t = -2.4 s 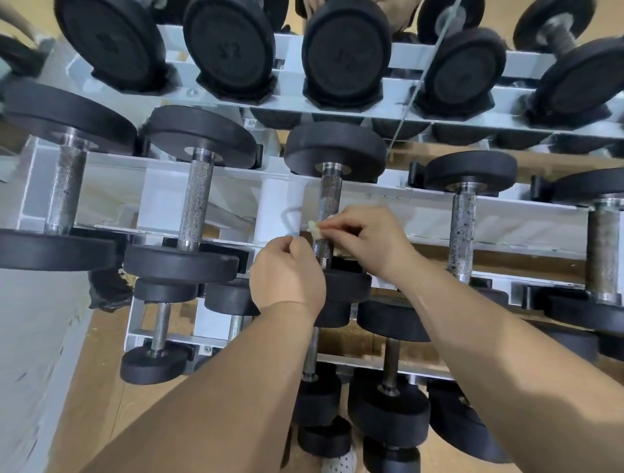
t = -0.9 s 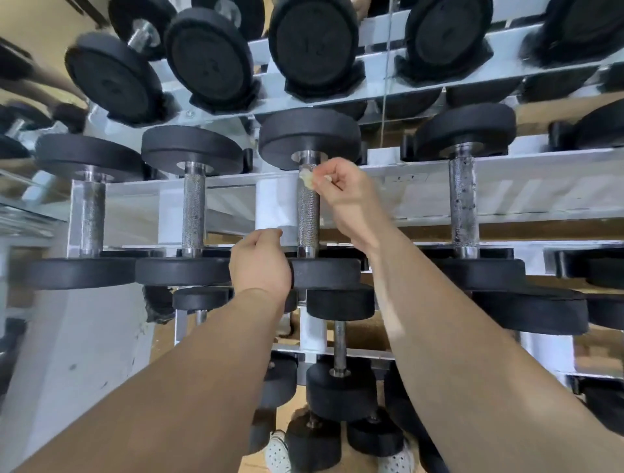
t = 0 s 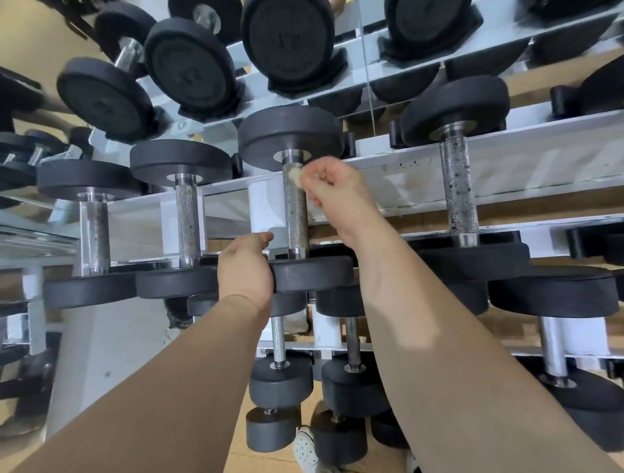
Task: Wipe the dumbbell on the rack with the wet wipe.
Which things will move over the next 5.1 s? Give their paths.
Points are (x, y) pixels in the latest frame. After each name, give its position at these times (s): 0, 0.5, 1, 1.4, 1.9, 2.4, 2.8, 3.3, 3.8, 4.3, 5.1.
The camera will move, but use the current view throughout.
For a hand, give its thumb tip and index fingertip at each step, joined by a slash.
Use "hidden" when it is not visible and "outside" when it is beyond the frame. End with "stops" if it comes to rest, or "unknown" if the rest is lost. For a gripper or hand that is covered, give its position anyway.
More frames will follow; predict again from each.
small crumpled yellowish wet wipe: (295, 176) (297, 174) (285, 177) (282, 189) (282, 184) (287, 222) (279, 188) (284, 233) (285, 243) (285, 243) (292, 207)
left hand: (265, 239)/(278, 231) (260, 239)/(273, 230) (262, 237)/(271, 251) (259, 234)/(273, 243) (259, 236)/(275, 239) (272, 243)/(268, 242) (262, 248)/(273, 238) (265, 248)/(276, 241) (273, 246)/(278, 246) (273, 246)/(278, 247) (259, 252)/(276, 242)
right hand: (301, 178)/(302, 179) (302, 175)/(301, 178) (295, 173)/(290, 175) (285, 185)/(285, 186) (286, 178)/(285, 180) (291, 214)/(292, 218) (286, 189)/(292, 199) (290, 229)/(283, 240) (296, 245)/(291, 249) (294, 242)/(296, 246) (305, 203)/(298, 206)

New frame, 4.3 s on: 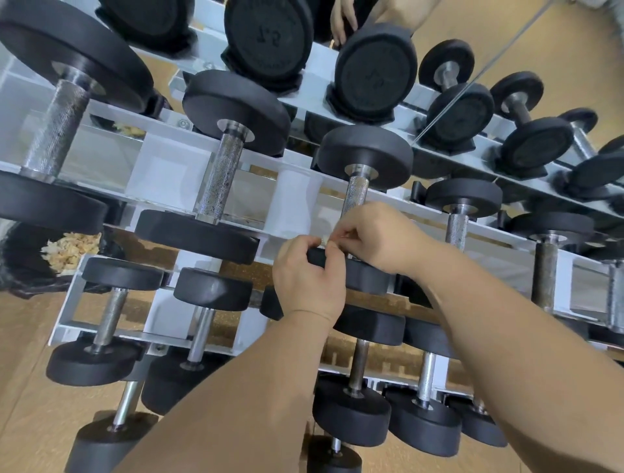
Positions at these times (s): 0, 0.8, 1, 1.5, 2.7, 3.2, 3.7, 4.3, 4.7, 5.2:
small crumpled yellowish wet wipe: (327, 242) (347, 213) (356, 203) (356, 194) (353, 210) (354, 200) (365, 195) (342, 223) (357, 238) (334, 364)
left hand: (328, 241)/(325, 243) (311, 241)/(321, 238) (315, 241)/(325, 240) (317, 243)/(328, 239) (313, 247)/(323, 240) (313, 247)/(324, 240) (313, 244)/(322, 240) (313, 243)/(325, 242) (317, 242)/(316, 251) (175, 380)/(174, 376)
right hand: (339, 244)/(336, 248) (357, 214)/(355, 215) (366, 204)/(363, 203) (364, 198)/(369, 197) (356, 209)/(356, 206) (357, 205)/(357, 199) (364, 198)/(369, 199) (346, 219)/(346, 221) (365, 232)/(361, 241) (344, 364)/(340, 371)

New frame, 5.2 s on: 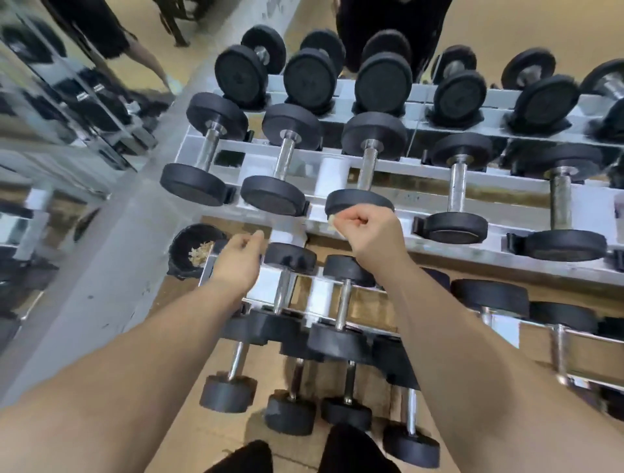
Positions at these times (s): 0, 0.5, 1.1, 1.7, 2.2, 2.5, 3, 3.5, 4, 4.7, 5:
small crumpled yellowish wet wipe: (332, 221) (174, 237) (167, 240) (221, 197) (266, 159) (280, 150) (274, 164) (274, 171) (275, 163) (279, 143) (276, 148)
left hand: (257, 229)/(258, 242) (113, 237)/(123, 250) (111, 213)/(124, 217) (205, 173)/(213, 164) (263, 162)/(265, 182) (256, 169)/(265, 172) (261, 174)/(268, 170) (259, 172)/(269, 173) (260, 173)/(266, 165) (260, 173)/(269, 171) (259, 167)/(265, 169)
right hand: (339, 222)/(337, 226) (177, 231)/(175, 237) (173, 235)/(166, 245) (228, 196)/(221, 200) (272, 161)/(265, 161) (286, 152)/(283, 146) (275, 162)/(276, 162) (279, 167)/(276, 165) (281, 162)/(277, 159) (284, 146)/(281, 143) (280, 148)/(279, 147)

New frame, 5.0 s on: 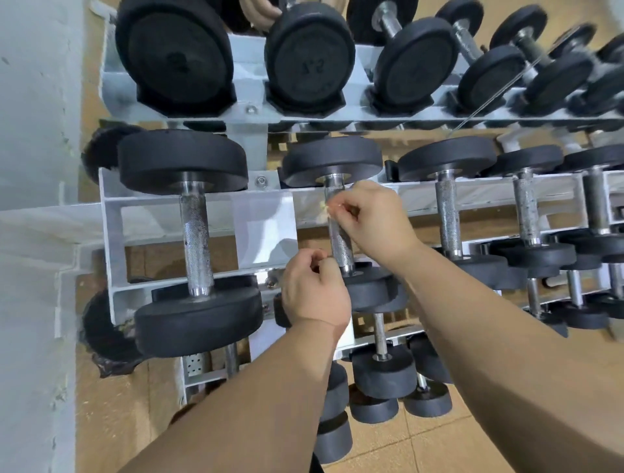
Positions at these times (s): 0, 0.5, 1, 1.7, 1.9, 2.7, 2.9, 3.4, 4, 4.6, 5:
small crumpled yellowish wet wipe: (326, 209) (321, 199) (329, 194) (334, 253) (325, 217) (332, 258) (330, 231) (334, 218) (345, 194) (348, 233) (348, 206)
left hand: (323, 256)/(331, 255) (350, 287)/(305, 267) (378, 286)/(305, 269) (372, 287)/(299, 261) (372, 288)/(297, 264) (355, 280)/(311, 258) (327, 238)/(308, 250) (334, 246)/(308, 242) (314, 252)/(299, 238) (316, 251)/(308, 234) (314, 250)/(309, 235)
right hand: (335, 209)/(331, 208) (328, 201)/(323, 194) (335, 199)/(332, 189) (343, 251)/(337, 253) (334, 218)/(329, 222) (341, 252)/(337, 254) (337, 229)/(337, 231) (343, 216)/(340, 217) (347, 198)/(346, 196) (349, 234)/(352, 234) (350, 211)/(351, 209)

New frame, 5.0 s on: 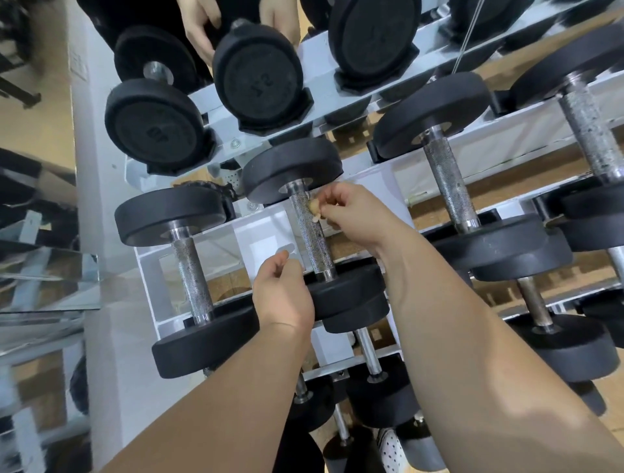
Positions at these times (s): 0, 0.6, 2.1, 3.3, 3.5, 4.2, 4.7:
small crumpled yellowish wet wipe: (315, 208) (317, 221) (310, 256) (272, 255) (229, 264) (172, 269) (178, 277)
left hand: (288, 261)/(287, 246) (291, 262)/(291, 249) (294, 260)/(293, 249) (270, 262)/(274, 255) (214, 275)/(221, 267) (156, 309)/(179, 305) (167, 312)/(183, 303)
right hand: (323, 212)/(315, 211) (324, 228)/(316, 229) (313, 248)/(313, 250) (265, 260)/(272, 259) (227, 267)/(232, 271) (175, 261)/(173, 265) (179, 276)/(181, 276)

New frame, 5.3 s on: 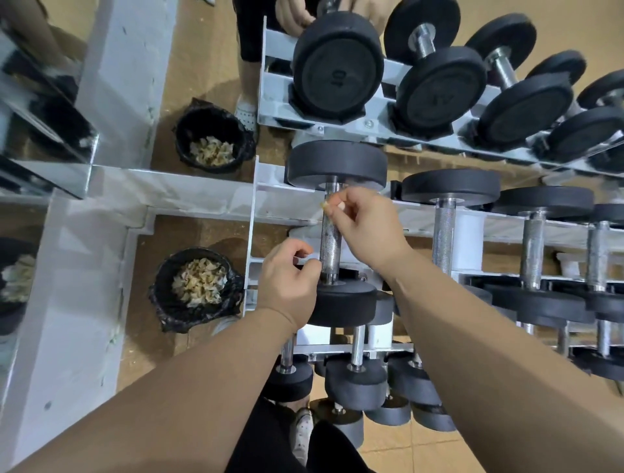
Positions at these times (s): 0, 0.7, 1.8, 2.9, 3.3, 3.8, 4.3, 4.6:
small crumpled yellowish wet wipe: (328, 206) (318, 254) (317, 209) (318, 225) (323, 207) (339, 205) (342, 209) (336, 252)
left hand: (312, 261)/(314, 256) (311, 258)/(311, 259) (309, 288)/(284, 277) (309, 286)/(282, 274) (309, 256)/(310, 258) (330, 241)/(311, 250) (327, 246)/(321, 254) (332, 250)/(321, 254)
right hand: (329, 206)/(331, 210) (323, 255)/(325, 257) (318, 210)/(321, 209) (320, 230)/(320, 231) (323, 206)/(327, 212) (338, 205)/(342, 208) (340, 209)/(346, 211) (332, 254)/(336, 259)

